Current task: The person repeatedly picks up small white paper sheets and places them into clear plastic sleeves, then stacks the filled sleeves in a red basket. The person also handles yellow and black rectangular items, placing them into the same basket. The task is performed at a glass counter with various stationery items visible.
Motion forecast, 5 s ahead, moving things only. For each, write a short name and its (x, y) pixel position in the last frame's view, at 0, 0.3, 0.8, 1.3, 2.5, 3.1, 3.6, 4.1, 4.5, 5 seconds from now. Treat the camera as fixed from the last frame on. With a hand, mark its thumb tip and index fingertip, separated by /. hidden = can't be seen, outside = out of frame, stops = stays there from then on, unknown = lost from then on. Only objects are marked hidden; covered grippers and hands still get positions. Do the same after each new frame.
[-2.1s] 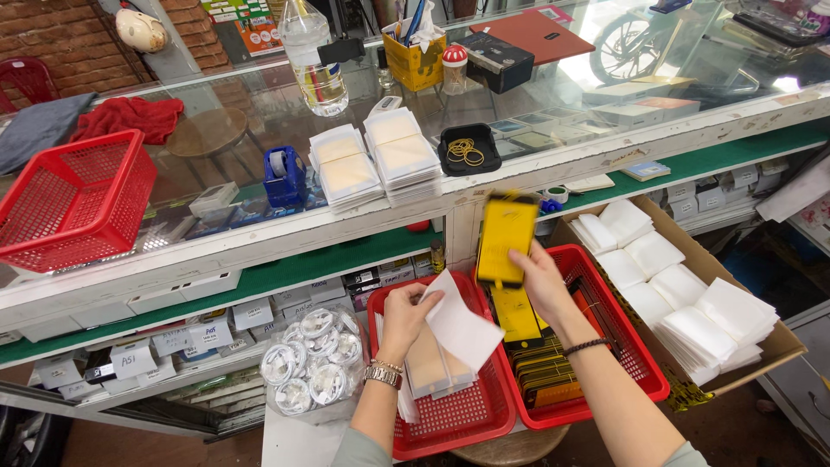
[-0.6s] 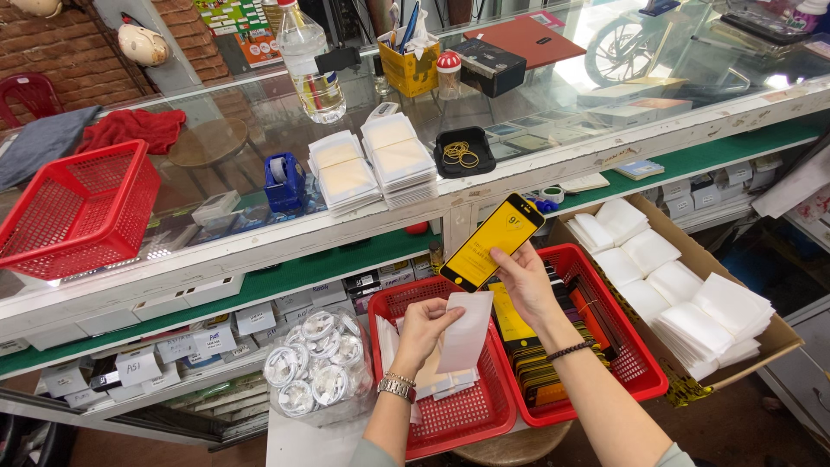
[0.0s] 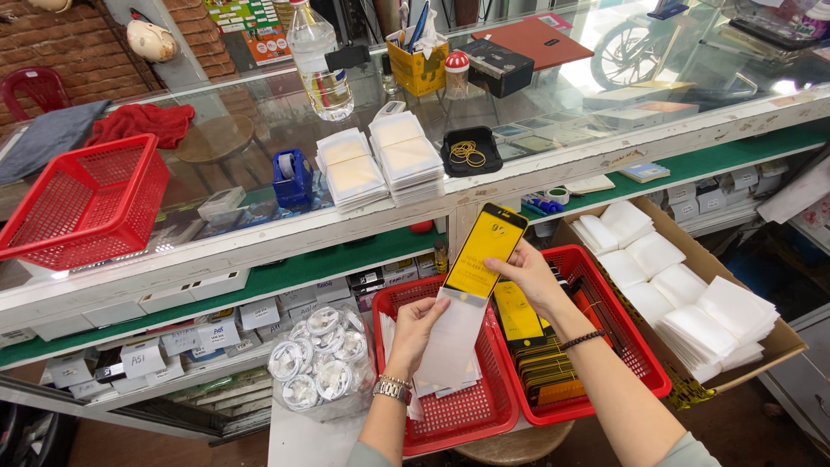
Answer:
yellow and black screen protector: (484, 254) (463, 277) (445, 346) (456, 352) (456, 352) (456, 352) hidden hidden hidden hidden
yellow and black screen protector: (517, 313) (517, 313) (517, 313) (517, 313) (496, 297) (490, 294) (516, 236) (478, 273) (445, 335) (422, 347)
translucent white sleeve: hidden hidden hidden hidden (435, 298) (464, 329) (464, 336) (460, 342) (445, 334) (422, 347)
left hand: (447, 301)/(456, 303) (445, 296)/(454, 300) (418, 300)/(410, 302) (392, 326)/(393, 329) (414, 284)/(406, 271) (471, 338)/(462, 291) (467, 308)/(471, 309) (458, 300)/(468, 303) (439, 292)/(446, 289) (413, 433)/(427, 398)
right hand: (488, 261)/(487, 241) (482, 255)/(482, 232) (448, 327)/(459, 277) (500, 307)/(529, 279) (500, 290)/(494, 278) (491, 290)/(491, 278) (520, 243)/(522, 223) (484, 274)/(483, 248) (463, 290)/(456, 277) (459, 305)/(463, 273)

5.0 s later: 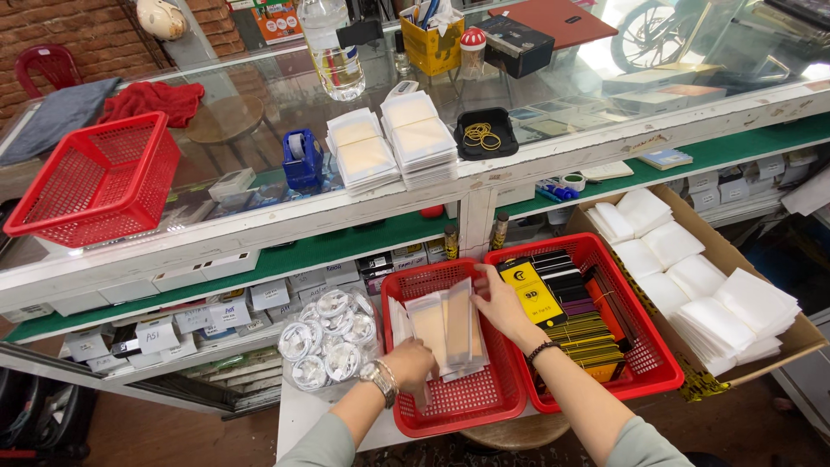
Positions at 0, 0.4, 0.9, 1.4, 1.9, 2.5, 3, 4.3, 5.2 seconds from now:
yellow and black screen protector: (532, 292) (532, 292) (554, 281) (491, 275) (500, 233) (473, 272) (454, 333) (456, 335) hidden
translucent white sleeve: hidden hidden (432, 330) (459, 303) (470, 311) (459, 328) (452, 331) (456, 335) hidden
yellow and black screen protector: hidden hidden (525, 294) (525, 294) (525, 294) (525, 294) (525, 294) (522, 267) (486, 252)
translucent white sleeve: hidden hidden hidden hidden hidden hidden hidden (403, 327) (448, 330)
left hand: (419, 414)/(433, 381) (434, 369)/(433, 368) (443, 313)/(433, 306) (455, 284)/(459, 283) (473, 299)/(471, 294) (463, 289)/(471, 291) (463, 299)/(431, 279) (432, 370)/(426, 363) (442, 285)/(450, 291)
right hand: (468, 291)/(472, 259) (517, 300)/(550, 281) (539, 277)/(547, 273) (487, 282)/(486, 251) (497, 244)/(497, 225) (491, 232)/(489, 214) (511, 304)/(544, 273) (516, 269)/(515, 260) (481, 269)/(480, 247)

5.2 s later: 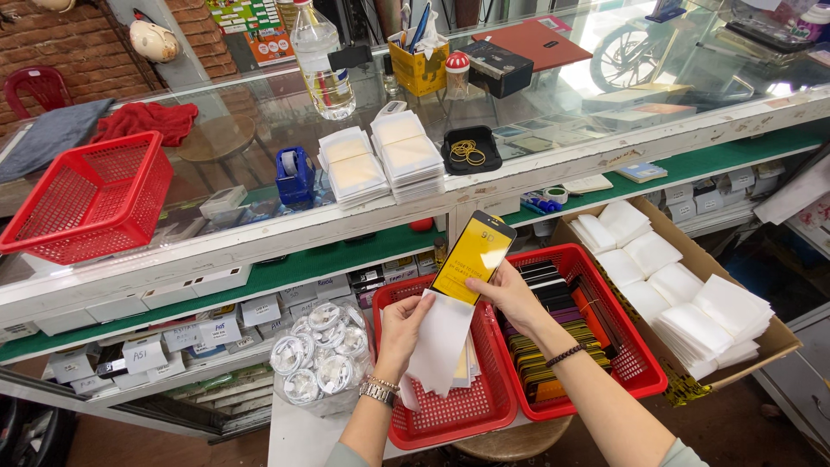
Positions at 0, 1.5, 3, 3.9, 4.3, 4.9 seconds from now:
yellow and black screen protector: (473, 262) (449, 322) hidden hidden hidden hidden
stack of sleeved screen protectors: (450, 359) (441, 335) (437, 308) (447, 310) (447, 310) (441, 279)
left hand: (433, 297)/(441, 303) (444, 312)/(401, 305) (453, 321)/(430, 292) (455, 321)/(432, 282) (451, 306)/(433, 288) (434, 258)/(448, 262)
right hand: (470, 281)/(469, 259) (438, 342)/(456, 309) (448, 319)/(448, 284) (474, 286)/(467, 280) (466, 293)/(452, 289) (477, 199)/(477, 189)

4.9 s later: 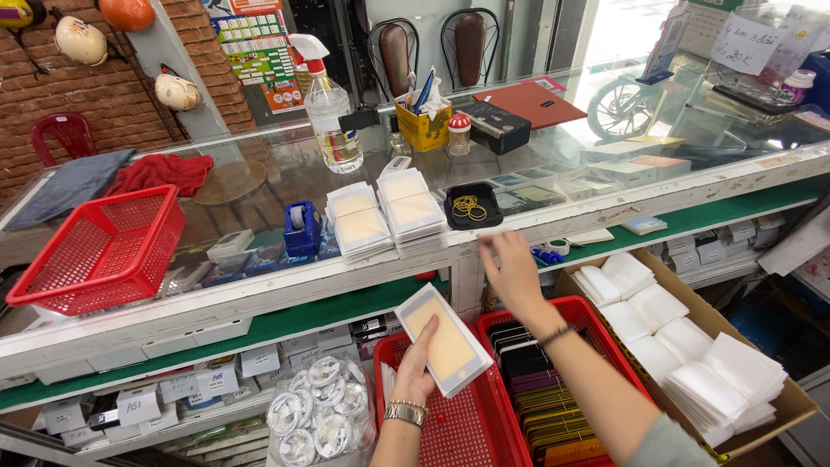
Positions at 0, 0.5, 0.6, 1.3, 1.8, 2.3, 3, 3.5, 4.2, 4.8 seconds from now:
stack of sleeved screen protectors: (444, 340) (452, 330) (454, 331) (450, 364) (448, 385) (456, 401) (473, 384) (433, 351) (359, 207) (356, 212)
yellow rubber band: hidden hidden (473, 205) (464, 337) (483, 354) (455, 399) (471, 378) (432, 347) (359, 202) (355, 206)
left hand: (437, 309)/(451, 312) (444, 302)/(459, 304) (445, 304)/(459, 306) (442, 341)/(455, 334) (452, 365)/(458, 356) (472, 379)/(474, 380) (464, 360)/(466, 358) (420, 345)/(414, 336) (357, 205)/(340, 195) (413, 320)/(410, 311)
right hand: (479, 251)/(479, 241) (473, 205)/(470, 199) (477, 201)/(474, 196) (463, 337)/(463, 334) (518, 307)/(480, 323) (456, 392)/(447, 397) (476, 352)/(472, 357) (443, 361)/(439, 347) (392, 236)/(395, 223) (438, 311)/(432, 312)

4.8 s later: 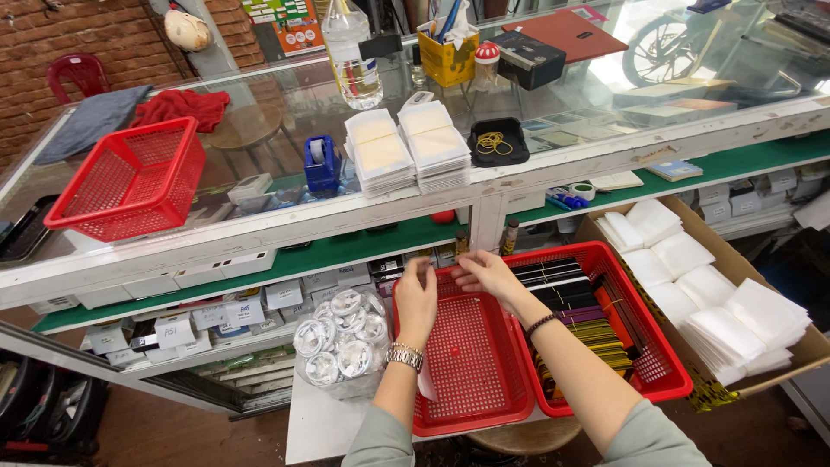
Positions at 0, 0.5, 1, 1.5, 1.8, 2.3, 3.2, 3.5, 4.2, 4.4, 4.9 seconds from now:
bundle of yellow and black screen protectors: hidden hidden hidden (573, 372) (566, 373) (573, 366) (497, 330) (503, 350) (528, 313) (536, 299) (542, 298)
left hand: (430, 260)/(427, 252) (452, 317)/(429, 297) (490, 319)/(480, 292) (549, 367)/(551, 363) (544, 369)/(552, 360) (546, 307)/(554, 313) (501, 300)/(525, 327) (507, 327)/(524, 355) (479, 266)/(497, 289) (510, 279)/(498, 278) (511, 276)/(508, 267)
right hand: (455, 252)/(449, 254) (529, 282)/(524, 280) (543, 334)/(538, 310) (575, 385)/(575, 363) (579, 390)/(567, 359) (583, 364)/(589, 356) (497, 332)/(503, 335) (514, 287)/(497, 299) (523, 315)/(521, 305) (526, 294)/(525, 289) (531, 258)/(536, 252)

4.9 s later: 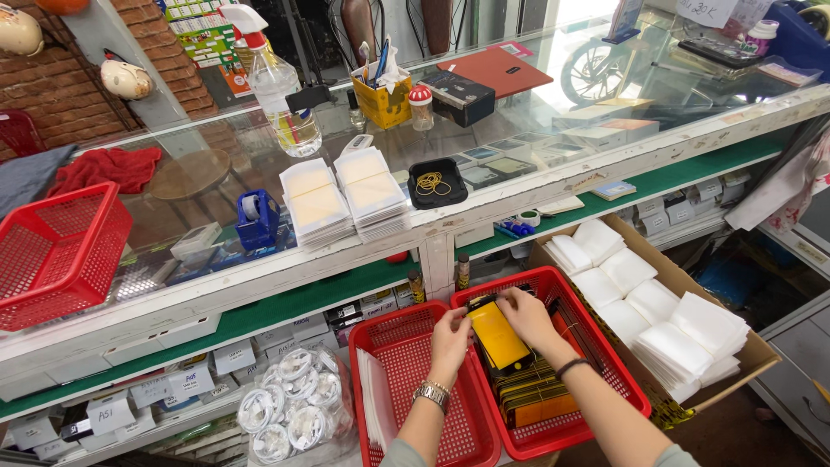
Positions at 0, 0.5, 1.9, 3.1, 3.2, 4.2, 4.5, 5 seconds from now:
yellow and black screen protector: hidden (494, 339) (494, 339) (485, 315) (476, 338) (471, 282) (471, 288) (445, 331)
translucent white sleeve: hidden hidden hidden (416, 321) (411, 321) (438, 365) (440, 373) (442, 388)
left hand: (472, 308)/(470, 298) (464, 269)/(467, 271) (379, 355)/(369, 339) (394, 318)/(397, 306) (389, 319)/(391, 304) (439, 342)/(444, 339) (433, 339)/(441, 339) (439, 343)/(448, 341)
right hand: (489, 289)/(494, 281) (467, 267)/(459, 279) (473, 299)/(491, 288) (483, 293)/(475, 282) (471, 316)/(461, 308) (485, 270)/(485, 254) (485, 277)/(485, 261) (452, 299)/(449, 273)

